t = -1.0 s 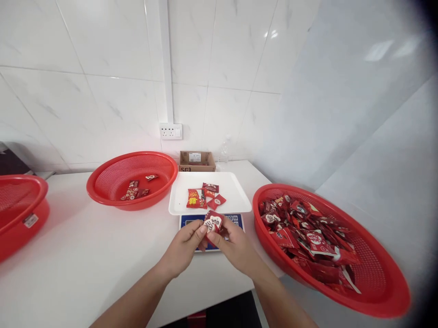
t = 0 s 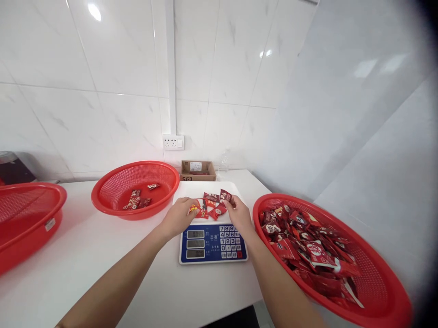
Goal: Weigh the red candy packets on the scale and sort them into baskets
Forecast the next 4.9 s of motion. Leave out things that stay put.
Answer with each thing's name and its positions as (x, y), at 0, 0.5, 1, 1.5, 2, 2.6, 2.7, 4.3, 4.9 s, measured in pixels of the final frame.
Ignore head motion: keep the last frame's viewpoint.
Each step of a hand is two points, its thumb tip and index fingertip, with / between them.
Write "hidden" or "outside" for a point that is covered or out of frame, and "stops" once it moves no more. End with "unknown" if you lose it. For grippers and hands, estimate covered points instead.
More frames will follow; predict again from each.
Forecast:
red plastic basket: (136, 190) (136, 190) (136, 190) (136, 190) (136, 190) (136, 190) (136, 190) hidden (25, 246)
red plastic basket with sticker: (26, 223) (26, 223) (26, 223) (26, 223) (26, 223) (26, 223) (26, 223) (26, 223) (118, 198)
left hand: (198, 208)/(199, 207) (204, 207)/(205, 197) (201, 203)/(203, 192) (205, 203)/(207, 195) (209, 204)/(211, 203) (178, 191)/(178, 181) (172, 189)/(171, 179) unknown
right hand: (224, 200)/(224, 201) (227, 199)/(226, 193) (229, 195)/(226, 192) (225, 196)/(224, 198) (228, 195)/(226, 194) (227, 197)/(225, 192) (226, 198)/(225, 191) (213, 212)/(213, 201) (211, 213)/(210, 201)

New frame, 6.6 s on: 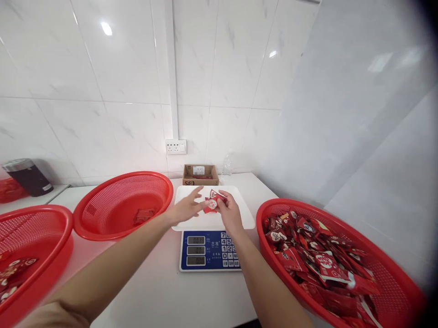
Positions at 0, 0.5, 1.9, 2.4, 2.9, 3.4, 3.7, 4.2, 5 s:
small red candy packet: (211, 205) (178, 190) hidden hidden hidden hidden hidden hidden hidden
dark red candy packet with white label: hidden hidden hidden hidden hidden (251, 197) (213, 200) (205, 207) (208, 209)
left hand: (208, 201)/(203, 187) (179, 193)/(180, 189) (168, 200)/(163, 190) (210, 229)/(209, 214) (213, 232)/(214, 217) (225, 213)/(222, 202) (213, 198)/(210, 193) (205, 209)/(208, 203) (213, 217)/(212, 202)
right hand: (219, 198)/(218, 191) (209, 204)/(210, 191) (283, 239)/(277, 218) (290, 235)/(282, 229) (272, 234)/(270, 227) (251, 195)/(252, 197) (219, 196)/(219, 199) (223, 208)/(219, 197) (231, 212)/(219, 198)

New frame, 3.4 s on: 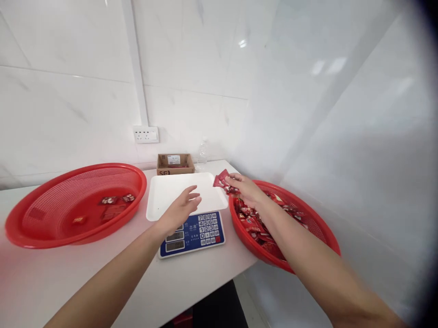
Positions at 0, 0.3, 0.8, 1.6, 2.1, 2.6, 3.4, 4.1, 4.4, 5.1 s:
dark red candy packet with white label: (223, 180) (188, 187) (181, 195) (184, 196) (182, 195) (185, 188) (148, 220) (138, 240) (147, 251) (137, 247)
bright red candy packet: hidden hidden hidden hidden hidden hidden (248, 197) (184, 193) stops
left hand: (200, 197)/(198, 187) (188, 185)/(186, 181) (181, 197)/(184, 191) (190, 203)/(188, 189) (182, 204)/(182, 191) (183, 192)/(186, 182) (149, 217)/(148, 208) (143, 236)/(140, 223) (152, 244)/(152, 230) (143, 241)/(142, 225)
right hand: (223, 178)/(224, 180) (194, 183)/(194, 186) (198, 194)/(195, 184) (206, 196)/(194, 185) (229, 194)/(219, 183) (260, 207)/(250, 199) (248, 204)/(245, 195) (211, 192)/(209, 183) (241, 211)/(237, 202) (248, 212)/(241, 202)

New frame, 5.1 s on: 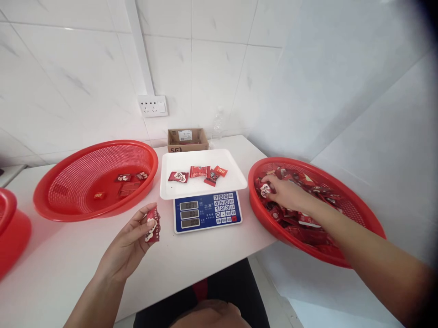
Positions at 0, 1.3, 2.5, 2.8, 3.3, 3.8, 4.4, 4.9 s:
dark red candy packet with white label: (152, 226) (142, 232) (151, 230) (149, 229) (150, 227) (132, 239) (134, 238) (139, 240)
dark red candy packet with white label: (179, 177) (179, 177) (179, 177) (179, 177) (179, 177) (179, 177) (179, 177) (187, 182)
dark red candy packet with white label: (266, 190) (207, 162) stops
left hand: (157, 221)/(155, 204) (147, 223)/(146, 211) (153, 218)/(154, 210) (150, 218)/(153, 211) (154, 214)/(156, 209) (136, 223)/(139, 218) (139, 224)/(141, 218) (144, 225)/(146, 219)
right hand: (270, 192)/(262, 182) (220, 181)/(212, 174) (264, 200)/(261, 196) (266, 198)/(264, 200) (269, 179)/(267, 180) (205, 179)/(202, 177) (195, 193)/(193, 187) (180, 192)/(180, 185)

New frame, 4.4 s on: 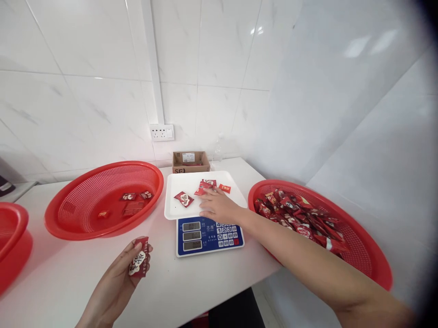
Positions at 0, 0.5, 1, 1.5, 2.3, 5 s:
dark red candy packet with white label: (139, 258) (144, 260) (152, 259) (153, 258) (207, 272) hidden
dark red candy packet with white label: (183, 199) (192, 202) (203, 203) (213, 205) stops
bright red candy packet: (202, 190) (200, 190) (198, 191) (194, 194) stops
dark red candy packet with white label: (209, 183) (209, 183) (209, 183) (202, 181) (199, 185) (199, 185)
left hand: (145, 243)/(147, 237) (151, 244)/(152, 239) (157, 244)/(159, 237) (159, 244)/(160, 238) (219, 283)/(210, 269) (52, 210)/(75, 199)
right hand: (199, 213)/(197, 208) (185, 212)/(184, 205) (200, 198)/(197, 186) (204, 188)/(206, 181) (213, 275)/(207, 266) (267, 245)/(265, 230)

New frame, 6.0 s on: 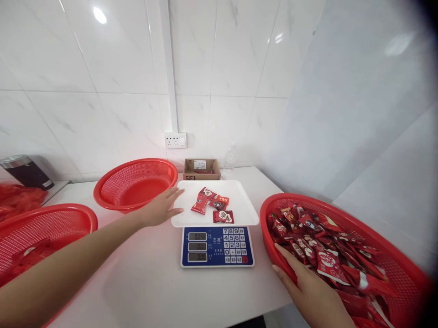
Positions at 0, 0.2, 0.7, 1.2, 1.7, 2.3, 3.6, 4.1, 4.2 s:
dark red candy packet with white label: (223, 217) (223, 217) (226, 208) hidden hidden hidden hidden hidden hidden
small orange-red candy packet: (222, 200) (222, 200) (224, 199) (180, 164) hidden hidden hidden hidden hidden
small red and black candy packet: (218, 205) (218, 205) (218, 205) (218, 205) (218, 205) (201, 185) hidden hidden hidden
shiny red-orange candy packet: hidden hidden hidden hidden hidden hidden (284, 216) (233, 193) (221, 194)
left hand: (183, 208)/(183, 190) (220, 208)/(215, 190) (231, 205)/(224, 197) (186, 166)/(181, 164) (180, 175)/(176, 173) (195, 188)/(204, 188) (213, 230)/(214, 219) (226, 210)/(221, 194) (220, 198)/(213, 186)
right hand: (278, 264)/(275, 247) (279, 265)/(276, 247) (279, 265)/(276, 248) (280, 266)/(276, 248) (280, 266)/(276, 248) (279, 266)/(275, 248) (287, 216)/(279, 209) (239, 197)/(237, 188) (223, 198)/(222, 189)

